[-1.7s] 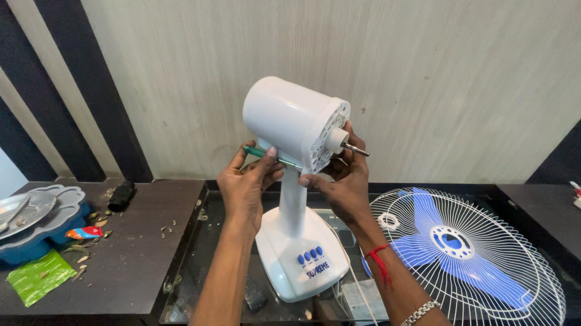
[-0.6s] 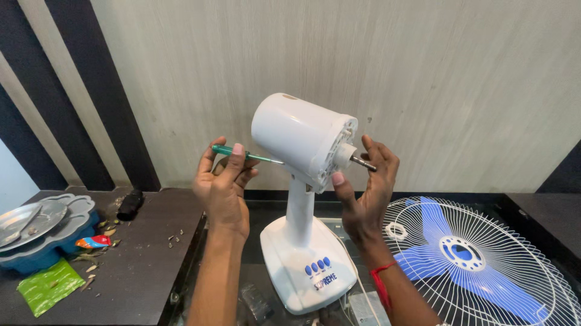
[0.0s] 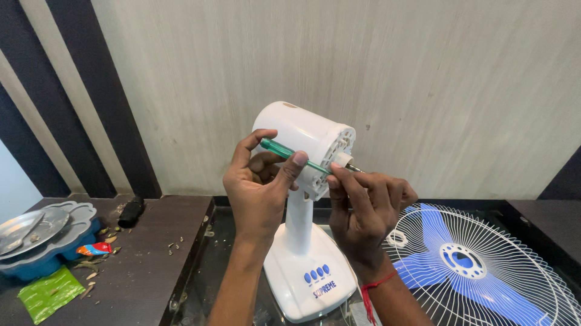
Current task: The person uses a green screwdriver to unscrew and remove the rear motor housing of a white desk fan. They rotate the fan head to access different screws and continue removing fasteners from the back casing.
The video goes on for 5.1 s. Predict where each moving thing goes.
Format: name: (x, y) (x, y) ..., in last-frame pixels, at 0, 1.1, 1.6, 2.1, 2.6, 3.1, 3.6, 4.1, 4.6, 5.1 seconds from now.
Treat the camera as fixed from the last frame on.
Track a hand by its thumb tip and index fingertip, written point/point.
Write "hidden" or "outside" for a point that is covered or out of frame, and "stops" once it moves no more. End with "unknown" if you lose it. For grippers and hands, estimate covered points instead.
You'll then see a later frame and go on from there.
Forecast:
green screwdriver: (292, 156) (393, 184) (372, 189) (350, 172) (379, 156) (381, 129) (376, 138) (370, 151) (374, 135) (373, 134)
left hand: (301, 156)/(280, 136) (299, 164)/(283, 162) (288, 170)/(279, 168) (279, 171)/(268, 167) (291, 163)/(278, 156) (324, 146)/(314, 123) (316, 138)/(316, 119) (321, 137)/(317, 121) (321, 140)/(319, 124) (339, 162)/(315, 121)
right hand: (326, 180)/(332, 169) (361, 164)/(362, 157) (353, 167)/(367, 158) (326, 153)/(334, 148) (348, 146)/(354, 140) (352, 129)/(393, 108) (344, 131)/(399, 130) (347, 141)/(388, 148) (357, 132)/(390, 124) (359, 132)/(387, 124)

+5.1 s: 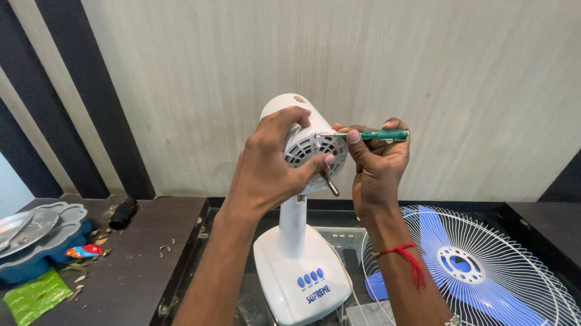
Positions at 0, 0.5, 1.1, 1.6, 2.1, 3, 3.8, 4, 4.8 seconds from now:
green screwdriver: (369, 135) (369, 135) (371, 139) (373, 142) (375, 144) (380, 141) (383, 125) (383, 137) (360, 169)
left hand: (333, 164)/(309, 121) (344, 172)/(303, 126) (334, 169)/(301, 132) (337, 173)/(303, 136) (339, 182)/(300, 137) (308, 164)/(304, 136) (335, 163)/(319, 128) (330, 158)/(313, 143) (327, 157)/(313, 140)
right hand: (355, 132)/(383, 124) (355, 132)/(383, 123) (356, 136)/(380, 127) (359, 139)/(383, 129) (359, 141)/(383, 132) (357, 141)/(379, 127) (359, 130)/(384, 114) (362, 137)/(384, 129) (340, 155)/(361, 161)

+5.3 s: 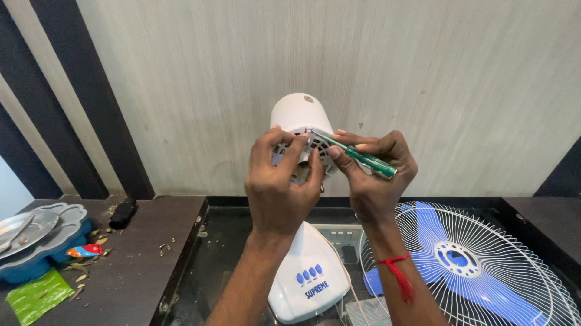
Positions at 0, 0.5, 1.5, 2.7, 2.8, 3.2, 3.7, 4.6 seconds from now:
green screwdriver: (358, 157) (361, 149) (362, 149) (362, 146) (361, 146) (360, 146) (360, 145) (385, 107)
right hand: (335, 146)/(358, 146) (343, 146)/(363, 145) (342, 152)/(368, 150) (339, 146)/(356, 141) (340, 146)/(354, 141) (338, 144)/(354, 141) (341, 143)/(357, 139) (366, 106)/(422, 78)

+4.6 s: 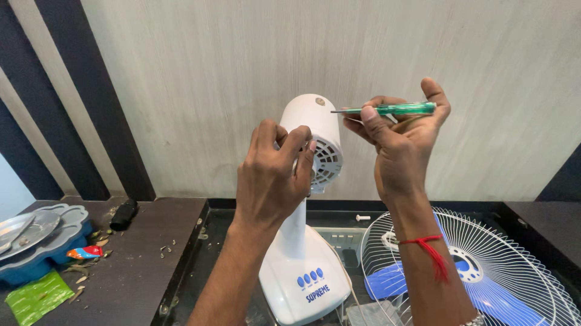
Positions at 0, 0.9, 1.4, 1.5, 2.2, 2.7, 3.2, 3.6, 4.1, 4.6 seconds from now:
green screwdriver: (388, 110) (321, 84) (315, 87) (315, 89) (342, 88) (363, 152) (346, 167) (342, 173) (357, 159) (364, 149)
right hand: (369, 108)/(425, 80) (316, 94)/(322, 55) (312, 98)/(309, 60) (314, 99)/(310, 62) (332, 98)/(360, 56) (341, 141)/(395, 146) (324, 158)/(366, 168) (320, 160)/(358, 176) (336, 146)/(370, 159) (346, 142)/(380, 144)

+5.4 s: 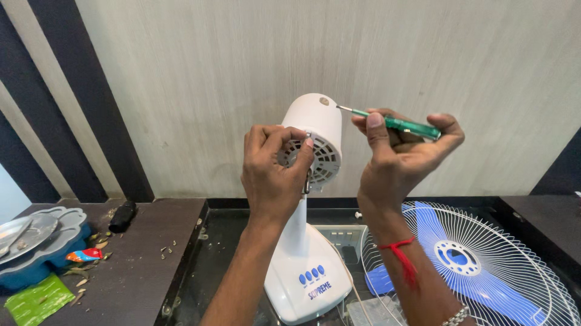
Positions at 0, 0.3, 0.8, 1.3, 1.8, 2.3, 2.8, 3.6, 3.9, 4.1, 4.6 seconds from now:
green screwdriver: (393, 122) (355, 98) (327, 87) (322, 87) (318, 97) (319, 96) (332, 99) (314, 101) (325, 92) (325, 89) (340, 85)
right hand: (375, 116)/(426, 116) (346, 95)/(373, 72) (323, 95)/(337, 63) (319, 94)/(319, 63) (317, 99)/(312, 79) (320, 100)/(315, 80) (325, 95)/(334, 78) (313, 96)/(307, 81) (321, 91)/(323, 61) (321, 89)/(328, 52) (333, 82)/(356, 42)

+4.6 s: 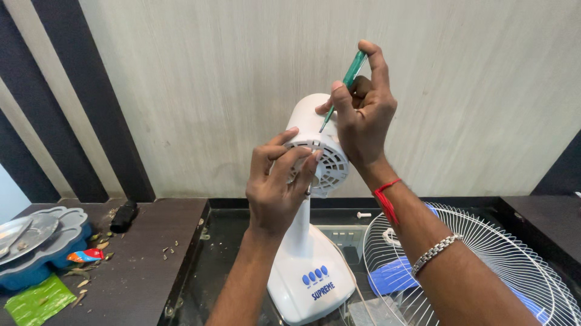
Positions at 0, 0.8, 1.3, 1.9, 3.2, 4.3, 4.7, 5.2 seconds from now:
green screwdriver: (345, 88) (358, 114) (357, 141) (342, 160) (363, 176) (335, 196) (324, 197) (347, 183)
white desk fan body: (310, 168) (314, 170) (311, 168) (311, 170) (308, 170) (304, 171) (296, 170) (285, 175)
left hand: (319, 157)/(310, 150) (327, 158)/(302, 133) (326, 163)/(305, 137) (320, 161)/(295, 136) (322, 198)/(281, 147) (285, 173)/(275, 162) (272, 170)/(267, 168) (251, 172)/(249, 166)
right hand: (338, 85)/(362, 45) (347, 126)/(341, 122) (336, 161)/(342, 140) (321, 176)/(335, 150) (363, 164)/(342, 168) (334, 184)/(315, 182) (326, 187)/(307, 180) (348, 173)/(330, 168)

